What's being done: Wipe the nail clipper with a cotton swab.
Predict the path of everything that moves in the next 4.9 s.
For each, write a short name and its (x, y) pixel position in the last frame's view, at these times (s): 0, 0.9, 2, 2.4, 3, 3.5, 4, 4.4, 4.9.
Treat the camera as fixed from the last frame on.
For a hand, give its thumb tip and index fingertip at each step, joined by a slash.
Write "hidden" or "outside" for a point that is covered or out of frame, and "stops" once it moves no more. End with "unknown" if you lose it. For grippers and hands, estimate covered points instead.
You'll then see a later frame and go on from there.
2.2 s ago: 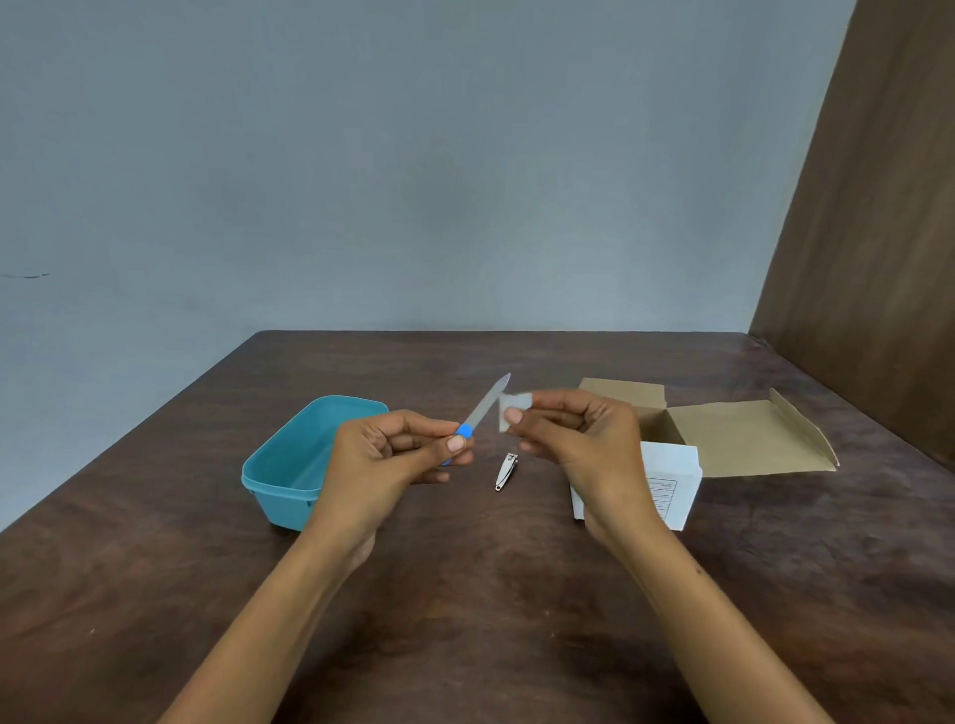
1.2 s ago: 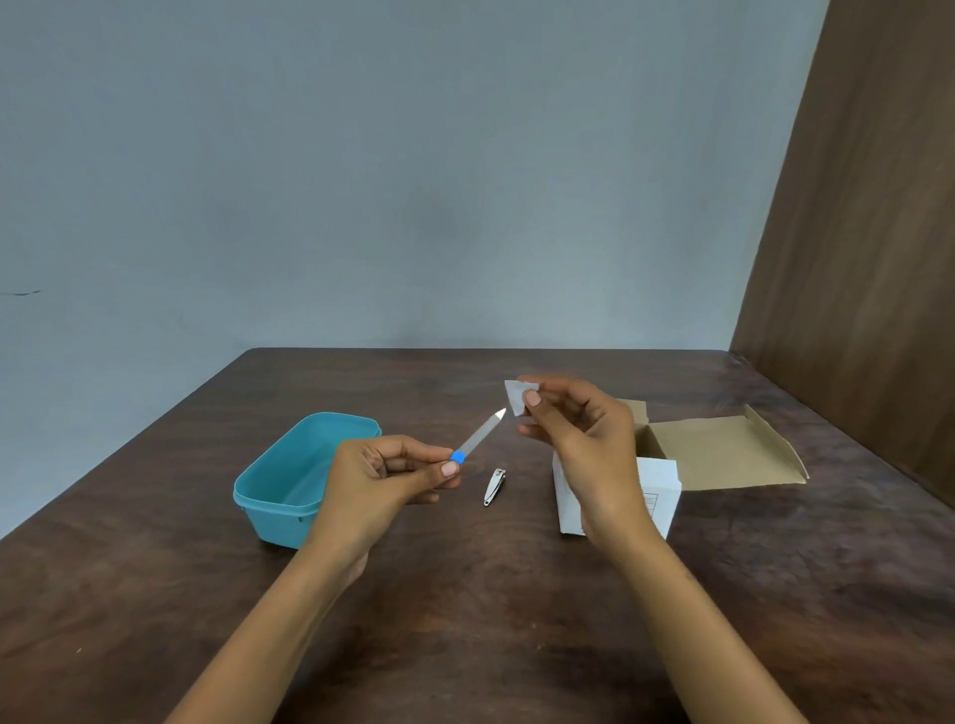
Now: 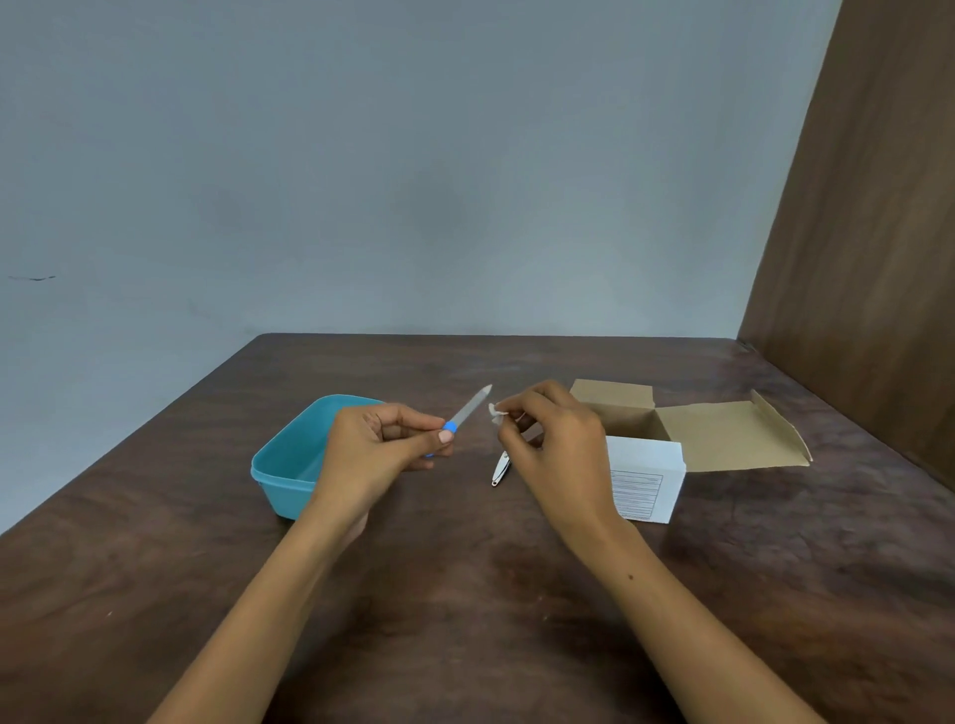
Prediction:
metal nail file with blue handle: (457, 419) hidden (353, 450) stops
silver nail clipper: (501, 467) (501, 467) (497, 464) (490, 471) (487, 431) stops
left hand: (448, 436)/(446, 426) (354, 414)/(354, 428) (497, 468)/(484, 471) (481, 473)/(470, 456) (489, 444)/(490, 423) (484, 433)/(490, 421) (493, 445)/(496, 422) (491, 446)/(496, 419) (486, 449)/(495, 421)

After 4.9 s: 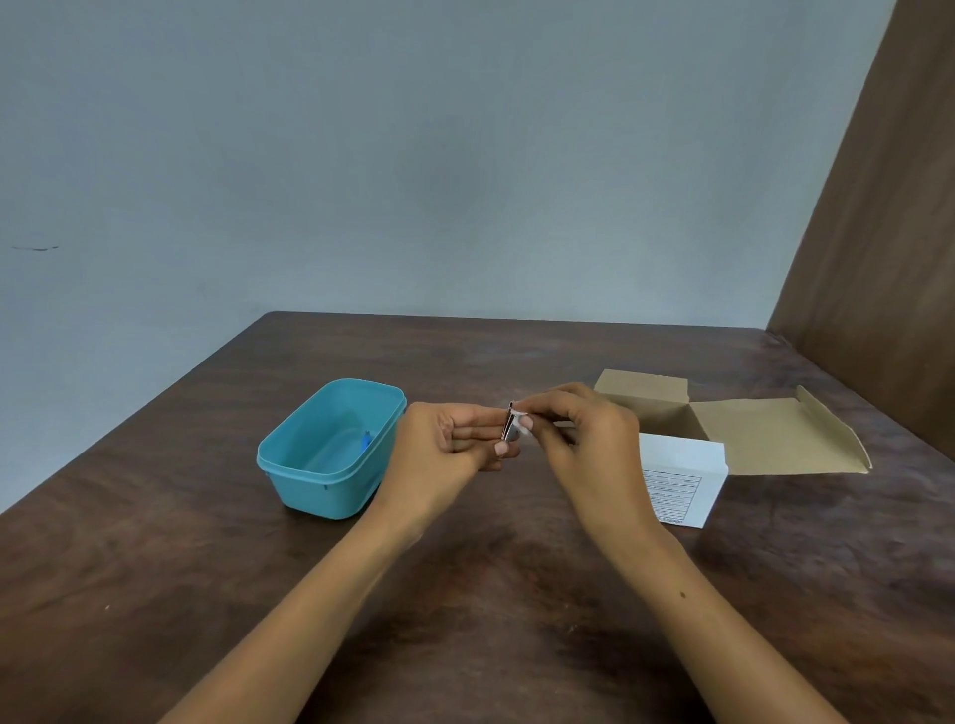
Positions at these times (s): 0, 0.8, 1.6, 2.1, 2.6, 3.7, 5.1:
silver nail clipper: (509, 427) (509, 419) (499, 425) (507, 426) (514, 441) (490, 421) (505, 431)
small white cotton swab pad: (519, 422) (508, 426) (494, 465) (515, 405) (520, 411) (505, 457) (506, 418)
left hand: (509, 444)/(520, 414) (510, 442)/(512, 410) (503, 429)/(501, 417) (507, 425)/(513, 414) (511, 439)/(523, 429) (490, 420)/(494, 417) (505, 431)/(521, 425)
right hand: (528, 419)/(515, 407) (524, 430)/(502, 419) (508, 457)/(481, 463) (523, 409)/(516, 397) (530, 416)/(520, 406) (509, 443)/(491, 443) (509, 421)/(504, 409)

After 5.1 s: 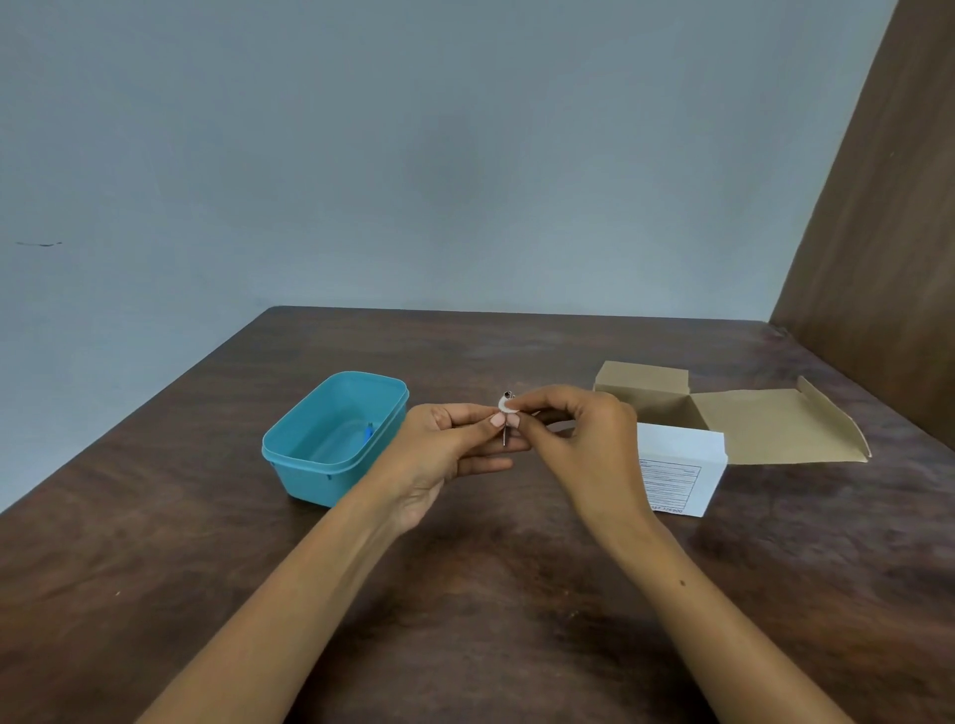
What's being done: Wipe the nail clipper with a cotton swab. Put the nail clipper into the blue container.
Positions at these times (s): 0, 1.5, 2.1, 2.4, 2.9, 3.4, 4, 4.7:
silver nail clipper: (506, 421) (498, 399) (487, 400) (486, 398) (510, 400) (516, 398) (509, 403) (385, 380)
small white cotton swab pad: (507, 408) (508, 412) (500, 436) (510, 431) (527, 392) (534, 388) (533, 384) (484, 418)
left hand: (507, 421)/(522, 415) (500, 410)/(516, 397) (487, 401)/(502, 403) (485, 395)/(502, 398) (501, 408)/(513, 387) (503, 404)/(518, 393) (495, 406)/(509, 394) (380, 385)/(377, 371)
right hand: (510, 411)/(505, 399) (514, 409)/(500, 400) (505, 431)/(489, 426) (516, 426)/(500, 423) (535, 388)/(524, 382) (540, 389)/(532, 380) (543, 381)/(539, 370) (498, 418)/(484, 413)

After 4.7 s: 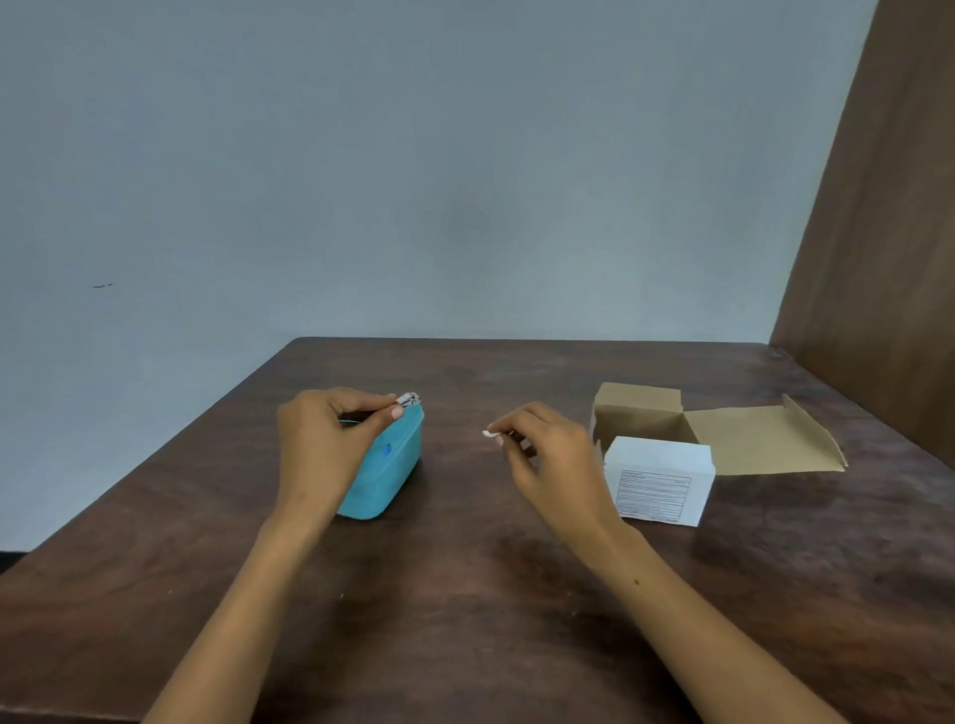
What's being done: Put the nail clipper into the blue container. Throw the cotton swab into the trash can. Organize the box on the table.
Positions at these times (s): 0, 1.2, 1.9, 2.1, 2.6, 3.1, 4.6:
small white cotton swab pad: (491, 434) (484, 450) (503, 430) (518, 427) (563, 477) outside hidden
left hand: (399, 406)/(396, 393) (387, 433)/(387, 436) (477, 435)/(477, 425) (486, 443)/(490, 431) (520, 482)/(529, 471) outside (606, 525)/(581, 480)
right hand: (504, 435)/(491, 430) (495, 449)/(483, 447) (516, 432)/(503, 428) (531, 431)/(518, 427) (580, 484)/(568, 477) outside (680, 547)/(716, 529)

